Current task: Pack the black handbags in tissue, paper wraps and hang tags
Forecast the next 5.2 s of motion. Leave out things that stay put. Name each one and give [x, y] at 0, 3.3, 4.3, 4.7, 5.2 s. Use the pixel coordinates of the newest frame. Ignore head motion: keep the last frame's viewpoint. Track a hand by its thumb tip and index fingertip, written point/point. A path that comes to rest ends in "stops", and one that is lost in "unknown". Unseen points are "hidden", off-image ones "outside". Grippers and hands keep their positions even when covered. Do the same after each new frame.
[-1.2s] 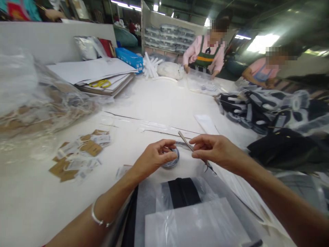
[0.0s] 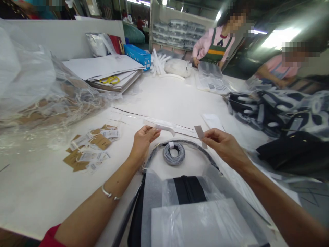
coiled strap in plastic: [174, 153] [172, 160] [174, 162] [175, 165] [176, 164]
brown cardboard strip: [200, 136] hidden [173, 140] [173, 141] [176, 141]
white tissue paper strip: [160, 126] hidden [173, 145] [173, 148] [171, 145]
left hand: [158, 128]/[155, 128] [169, 145]/[168, 147] [169, 146]/[169, 149] [173, 145]/[171, 143] [177, 156]/[175, 144]
right hand: [202, 138]/[204, 139] [174, 149]/[169, 148] [173, 149]/[177, 147] [173, 150]/[178, 147] [175, 149]/[179, 148]

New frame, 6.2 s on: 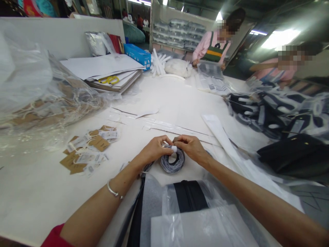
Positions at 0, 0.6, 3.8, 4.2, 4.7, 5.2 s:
right hand: [175, 143]/[174, 145] [175, 151]/[173, 152] unknown

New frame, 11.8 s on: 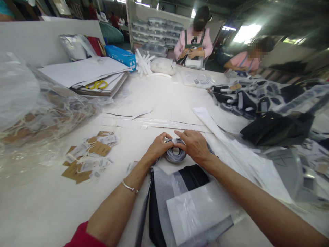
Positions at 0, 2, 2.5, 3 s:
black handbag wrapped in tissue: [193, 200] [193, 200] [189, 171] [175, 123]
coiled strap in plastic: [176, 152] [190, 160] [186, 145] [165, 106]
right hand: [176, 143]/[176, 133] [269, 223]/[260, 201] [197, 186]/[187, 175] [187, 129]/[177, 122]

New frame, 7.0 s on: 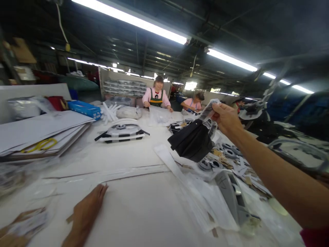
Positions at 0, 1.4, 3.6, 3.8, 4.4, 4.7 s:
black handbag with plastic-covered handle: [193, 139] [148, 211] hidden [149, 217] [151, 218] [152, 228]
brown cardboard strip: [72, 218] hidden [59, 224] stops
white tissue paper strip: hidden hidden hidden hidden [192, 181] [203, 188]
right hand: [212, 104]/[212, 110] [212, 206]/[208, 198] [272, 195]/[280, 202] [256, 180]/[256, 183] [194, 184]/[195, 184] [207, 191]/[206, 190]

